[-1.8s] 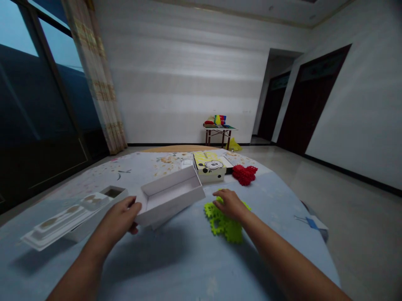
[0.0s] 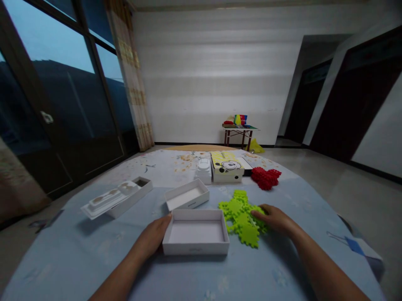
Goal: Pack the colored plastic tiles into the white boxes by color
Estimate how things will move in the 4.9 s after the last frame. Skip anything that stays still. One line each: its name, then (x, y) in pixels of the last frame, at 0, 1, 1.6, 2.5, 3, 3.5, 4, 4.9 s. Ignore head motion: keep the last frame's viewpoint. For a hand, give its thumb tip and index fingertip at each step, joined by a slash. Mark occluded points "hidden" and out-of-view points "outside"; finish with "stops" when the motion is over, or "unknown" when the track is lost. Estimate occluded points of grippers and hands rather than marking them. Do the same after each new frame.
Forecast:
stack of green tiles: (258, 217) (254, 216) (263, 205) (185, 233) stops
left hand: (173, 214)/(178, 223) (173, 217)/(178, 224) (175, 217)/(179, 229) (176, 218)/(179, 215) (176, 217)/(180, 214) stops
right hand: (251, 211)/(254, 212) (248, 216)/(254, 213) (257, 202)/(262, 199) (183, 242)/(182, 227) (197, 228)/(200, 225) (195, 232)/(191, 226) (236, 193)/(243, 185) (230, 192)/(236, 188)

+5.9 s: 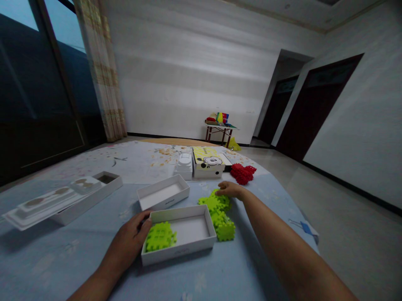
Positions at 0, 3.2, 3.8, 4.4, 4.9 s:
white box with brown interior: (90, 196) (90, 196) (90, 196) (85, 221) outside
white plastic insert tray: (53, 201) hidden (37, 212) (63, 213) (63, 213)
right hand: (216, 194)/(217, 188) (226, 204)/(224, 200) (226, 204)/(225, 200) (228, 205)/(226, 199) (229, 206)/(228, 198)

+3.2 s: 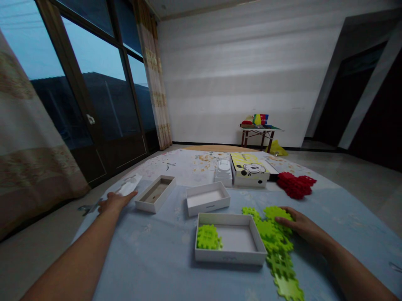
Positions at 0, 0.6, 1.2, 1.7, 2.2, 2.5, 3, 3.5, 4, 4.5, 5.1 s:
white box with brown interior: (156, 193) (156, 193) (157, 209) outside (233, 299) (234, 296) (231, 288) (228, 291) (231, 290) stops
white plastic insert tray: hidden (135, 197) (144, 198) stops
solid green square tile: (276, 214) (278, 214) (286, 216) (290, 218) stops

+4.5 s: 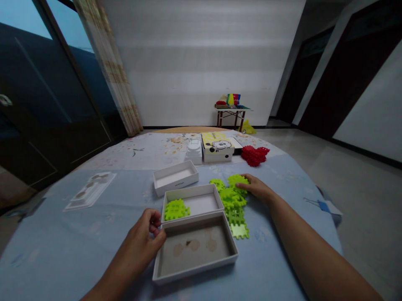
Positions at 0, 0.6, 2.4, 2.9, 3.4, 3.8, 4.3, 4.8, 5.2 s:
white vivo box lid: (192, 203) (192, 203) (192, 203) (195, 203) (209, 165) (187, 193) (180, 214) (184, 161) (169, 165)
white box with brown interior: (195, 247) (195, 246) hidden hidden hidden (186, 226) (177, 236) (185, 222) (185, 223)
stack of green tiles: (177, 209) (177, 209) (177, 209) (181, 209) (193, 166) (175, 197) (171, 227) stops
right hand: (236, 185)/(235, 178) (236, 185)/(236, 178) (233, 178)/(236, 170) (215, 180)/(215, 183) (233, 153)/(233, 154) (219, 201)/(218, 184) (226, 232)/(211, 231) (208, 156)/(211, 155) (188, 153)/(190, 160)

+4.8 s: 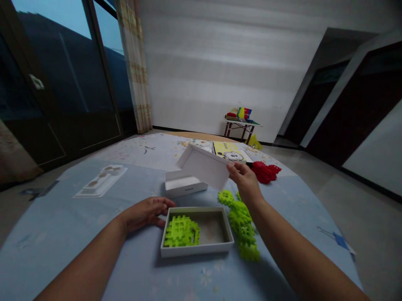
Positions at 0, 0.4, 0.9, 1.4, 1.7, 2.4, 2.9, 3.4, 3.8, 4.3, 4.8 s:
white vivo box lid: (203, 166) (184, 168) (182, 171) (139, 184) (135, 187) stops
white box with brown interior: (197, 231) (196, 231) (195, 231) (185, 238) (195, 232) stops
green lattice tile: (225, 197) (225, 197) (225, 197) (225, 197) (225, 197) (224, 195) (222, 193) (219, 192) (203, 208) (181, 226) (179, 228)
left hand: (169, 208)/(175, 208) (168, 209)/(174, 206) (169, 211)/(174, 207) (176, 208)/(176, 210) (176, 206)/(177, 208) (179, 207)/(181, 209) (178, 206)/(181, 209) (193, 224)/(187, 223) (178, 222)/(173, 222) (172, 202)/(169, 207) (177, 224)/(181, 210)
right hand: (228, 166)/(228, 165) (204, 159)/(204, 166) (198, 167)/(200, 168) (155, 176)/(154, 180) (193, 169)/(191, 169) (223, 204)/(221, 187) (227, 202)/(221, 187) (223, 203)/(218, 184) (210, 224)/(200, 197) (191, 243)/(178, 210) (195, 237)/(189, 225)

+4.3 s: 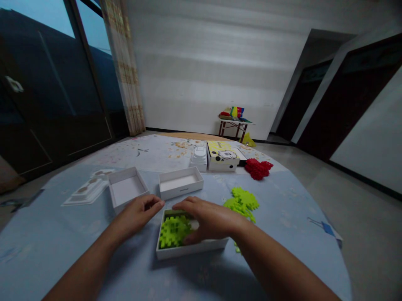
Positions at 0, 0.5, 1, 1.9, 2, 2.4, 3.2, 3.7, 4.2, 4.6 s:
white box with brown interior: (190, 235) (191, 232) (195, 230) (199, 229) (199, 229) (199, 228) (200, 229) (200, 230) (197, 229) (197, 234)
green lattice tile: (177, 227) (175, 229) (179, 227) (185, 226) stops
solid green square tile: (247, 199) (247, 199) (247, 199) (247, 197) (246, 197) (250, 197) (259, 192) (219, 210) (206, 228) (204, 234)
left hand: (166, 203)/(164, 209) (172, 225)/(176, 211) (181, 221)/(179, 217) (181, 207)/(180, 208) (179, 205)/(178, 207) (179, 205)/(178, 208) (182, 208)/(182, 210) (182, 211)/(182, 206) (183, 219)/(188, 213) (184, 222)/(188, 218)
right hand: (187, 242)/(172, 211) (190, 236)/(184, 225) (192, 242)/(184, 211) (247, 196)/(249, 189) (246, 198)/(247, 190) (250, 201)/(250, 197) (260, 195)/(259, 191) (224, 213)/(216, 190) (210, 233)/(206, 221) (211, 232)/(206, 230)

